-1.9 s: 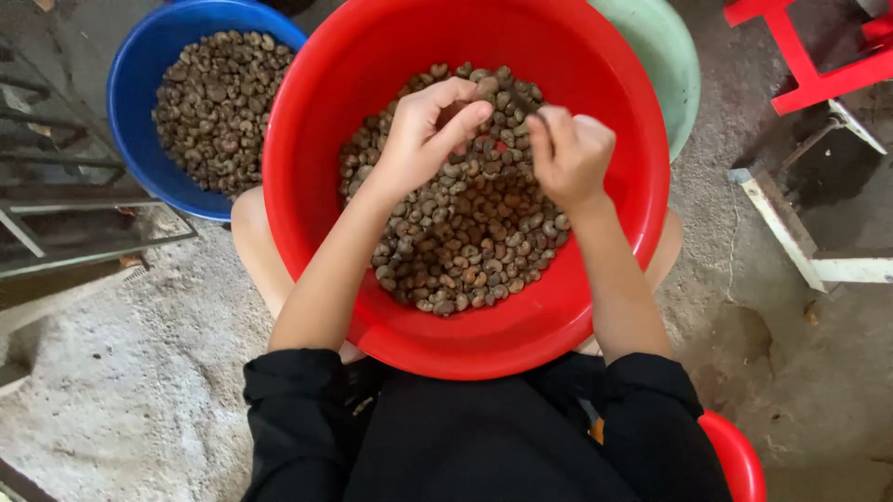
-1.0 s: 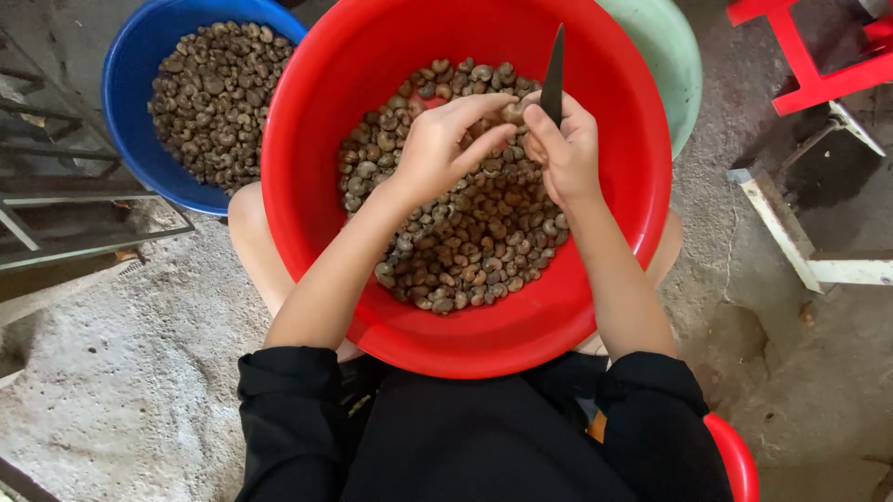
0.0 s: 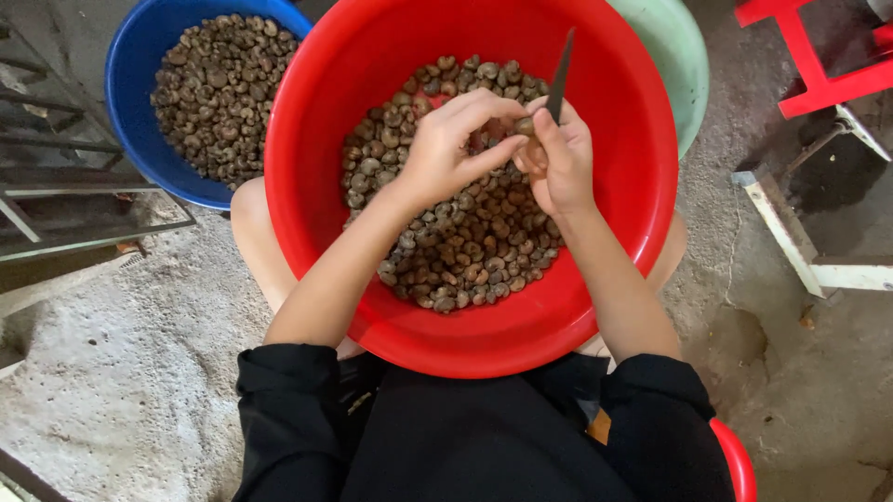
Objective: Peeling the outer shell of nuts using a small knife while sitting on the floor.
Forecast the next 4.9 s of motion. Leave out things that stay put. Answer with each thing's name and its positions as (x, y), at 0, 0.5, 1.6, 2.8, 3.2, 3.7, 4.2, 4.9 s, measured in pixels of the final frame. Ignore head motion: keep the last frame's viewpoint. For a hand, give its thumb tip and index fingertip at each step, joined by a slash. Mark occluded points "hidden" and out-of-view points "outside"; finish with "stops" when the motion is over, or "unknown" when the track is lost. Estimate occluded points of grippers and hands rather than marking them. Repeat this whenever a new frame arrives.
small dark-bladed knife: (557, 95) (555, 94) (743, 72) (519, 107) (541, 95) (566, 93) (568, 87) (541, 103)
cashew nut in shell: (525, 125) (514, 105) hidden hidden hidden hidden hidden hidden
cashew nut in shell: hidden hidden hidden (484, 81) (503, 89) (537, 114) (532, 114) (500, 84)
left hand: (516, 141)/(522, 111) (514, 123)/(519, 106) (423, 160)/(416, 162) (483, 90)/(481, 59) (496, 101)/(497, 71) (522, 133)/(517, 109) (525, 132)/(536, 119) (499, 106)/(497, 90)
right hand: (543, 114)/(530, 110) (535, 109)/(541, 104) (718, 51)/(754, 39) (529, 115)/(531, 121) (542, 103)/(541, 110) (556, 106)/(538, 103) (551, 104)/(548, 94) (540, 104)/(551, 121)

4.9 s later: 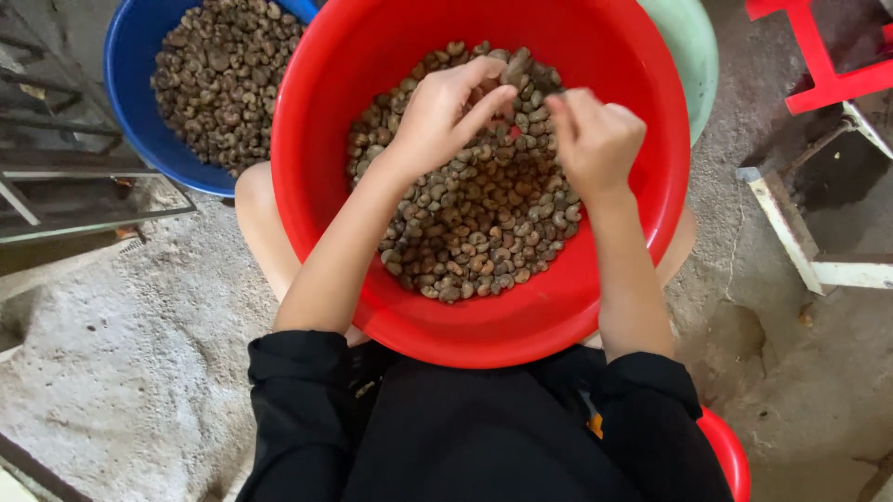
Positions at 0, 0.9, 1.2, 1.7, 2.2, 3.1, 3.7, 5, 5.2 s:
small dark-bladed knife: (553, 91) (716, 57) (786, 80) (717, 87) (625, 82) (566, 92) (565, 101) (536, 107) (540, 111)
cashew nut in shell: hidden hidden hidden hidden hidden (534, 107) (518, 79) (510, 83) (514, 91)
left hand: (511, 92)/(510, 76) (528, 193)/(517, 189) (519, 280)/(537, 267) (441, 139)/(447, 114) (526, 202)/(520, 204) (525, 119)/(528, 105) (510, 88)/(519, 80) (506, 102)/(506, 70) (511, 103)/(515, 74)
right hand: (552, 92)/(562, 111) (689, 38)/(703, 32) (767, 62)/(798, 67) (703, 75)/(719, 57) (612, 89)/(607, 101) (551, 101)/(547, 98) (561, 105)/(573, 112) (542, 118)/(545, 128) (537, 119)/(552, 141)

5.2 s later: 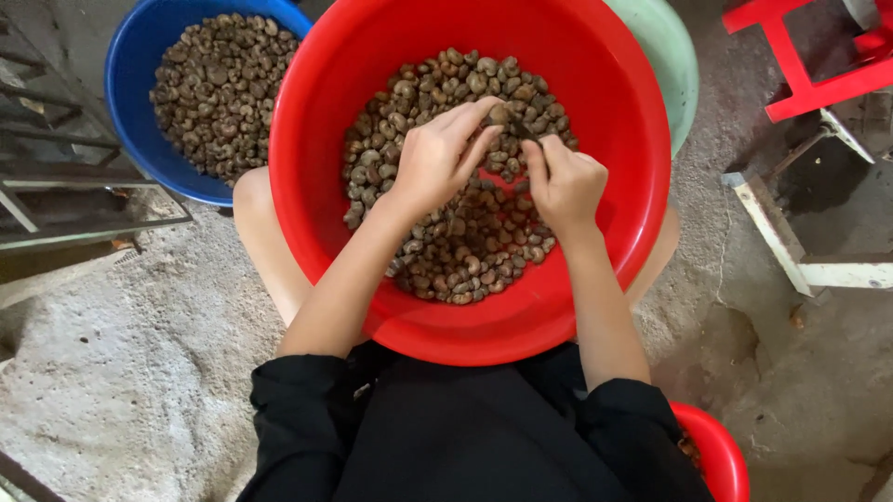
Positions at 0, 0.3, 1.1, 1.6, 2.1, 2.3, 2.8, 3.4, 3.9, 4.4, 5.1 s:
small dark-bladed knife: (526, 132) (555, 112) (524, 140) (547, 125) (543, 119) (548, 126) (741, 78) (541, 80) (533, 87) stops
cashew nut in shell: (498, 116) (512, 147) (499, 134) (513, 139) (520, 150) (515, 147) hidden hidden hidden hidden hidden
cashew nut in shell: hidden hidden hidden hidden hidden hidden hidden hidden (497, 100) (494, 79) (495, 87)
left hand: (495, 128)/(498, 99) (511, 155)/(509, 133) (504, 140)/(498, 127) (509, 146)/(505, 149) (508, 150)/(510, 175) (511, 155)/(506, 155) (443, 130)/(445, 122) (452, 133)/(450, 124) (498, 107)/(513, 100) (486, 88)/(502, 91) (483, 98)/(492, 114)
right hand: (522, 141)/(538, 161) (525, 129)/(533, 135) (523, 150)/(537, 148) (547, 135)/(560, 148) (544, 130)/(556, 144) (531, 136)/(532, 134) (700, 59)/(744, 55) (514, 102)/(536, 90) (509, 107)/(519, 91) (537, 98)/(542, 108) (539, 96)/(552, 113)

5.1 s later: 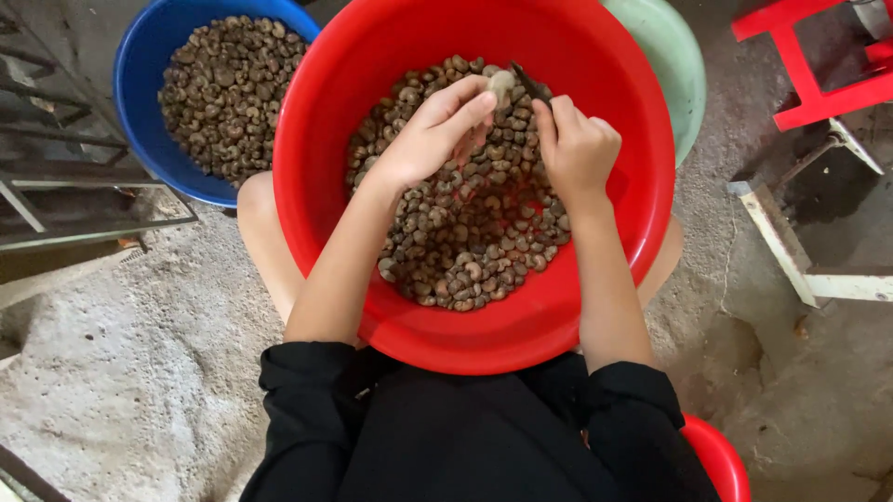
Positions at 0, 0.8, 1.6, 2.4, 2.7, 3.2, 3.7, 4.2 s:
small dark-bladed knife: (536, 92) (554, 95) (525, 100) (538, 93) (530, 109) (533, 108) (648, 76) (669, 78)
cashew nut in shell: (500, 88) (507, 105) (488, 83) (514, 106) (498, 100) (503, 110) hidden hidden
left hand: (488, 98)/(497, 114) (497, 121)/(491, 100) (488, 95)/(481, 64) (512, 123)/(521, 98) (502, 113)/(488, 101) (504, 122)/(486, 117) (458, 119)/(494, 114) (511, 185)/(507, 166)
right hand: (542, 99)/(554, 116) (532, 104)/(542, 119) (535, 107)/(553, 131) (533, 114)/(512, 110) (535, 117)/(540, 123) (533, 113)/(543, 127) (608, 86)/(626, 71) (639, 62)/(659, 67)

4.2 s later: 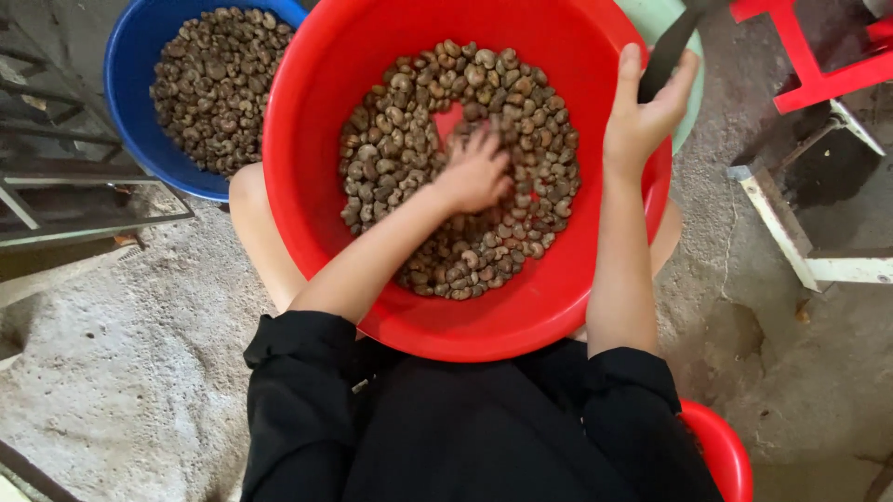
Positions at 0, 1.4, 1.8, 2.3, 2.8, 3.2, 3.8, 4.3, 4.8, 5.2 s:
small dark-bladed knife: (663, 64) (553, 72) (548, 79) (546, 84) (531, 79) (533, 82) (540, 76) (552, 71) (531, 77) (534, 93)
cashew nut in shell: hidden (511, 93) (511, 96) (507, 98) (494, 76) (493, 72) (509, 108) (513, 79) (499, 80) (507, 85)
left hand: (506, 178)/(502, 159) (504, 104)/(514, 84) (510, 111)/(514, 86) (512, 109)/(522, 87) (493, 89)/(483, 63) (487, 88)/(490, 82) (500, 121)/(500, 94) (507, 99)/(517, 82) (487, 93)/(506, 85) (490, 90)/(510, 93)
right hand: (632, 49)/(652, 53) (536, 85)/(533, 73) (524, 99)/(528, 82) (521, 101)/(526, 91) (538, 97)/(537, 97) (538, 97)/(544, 106) (528, 106)/(523, 91) (546, 91)/(536, 92) (541, 87)/(544, 94) (538, 104)/(540, 103)

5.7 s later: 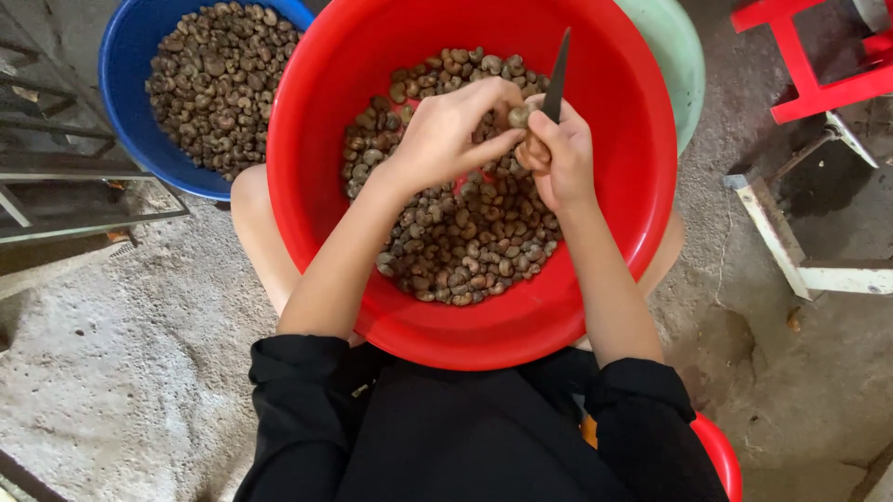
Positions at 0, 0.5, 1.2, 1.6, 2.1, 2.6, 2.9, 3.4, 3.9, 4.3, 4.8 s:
small dark-bladed knife: (555, 92) (552, 93) (553, 85) (728, 77) (568, 79) (539, 87) (520, 90) (526, 87) (533, 85) (550, 82) (555, 89)
cashew nut in shell: (522, 116) (530, 93) (527, 117) hidden hidden hidden hidden hidden hidden hidden hidden
cashew nut in shell: hidden hidden hidden hidden hidden (510, 91) (490, 78) (493, 74) (500, 82) (519, 105) (523, 105)
left hand: (511, 135)/(515, 106) (527, 114)/(536, 84) (522, 129)/(510, 116) (459, 135)/(470, 122) (457, 136)/(457, 121) (506, 102)/(510, 81) (489, 86)/(488, 60) (486, 88)/(487, 59) (490, 97)/(494, 75) (508, 124)/(517, 93) (509, 115)/(516, 134)
right hand: (537, 117)/(529, 105) (541, 110)/(526, 93) (537, 114)/(536, 89) (703, 62)/(730, 57) (550, 86)/(561, 82) (527, 99)/(528, 97) (537, 98)/(546, 119) (538, 94)/(549, 110) (539, 97)/(546, 109) (537, 99)/(537, 110) (536, 107)/(534, 97)

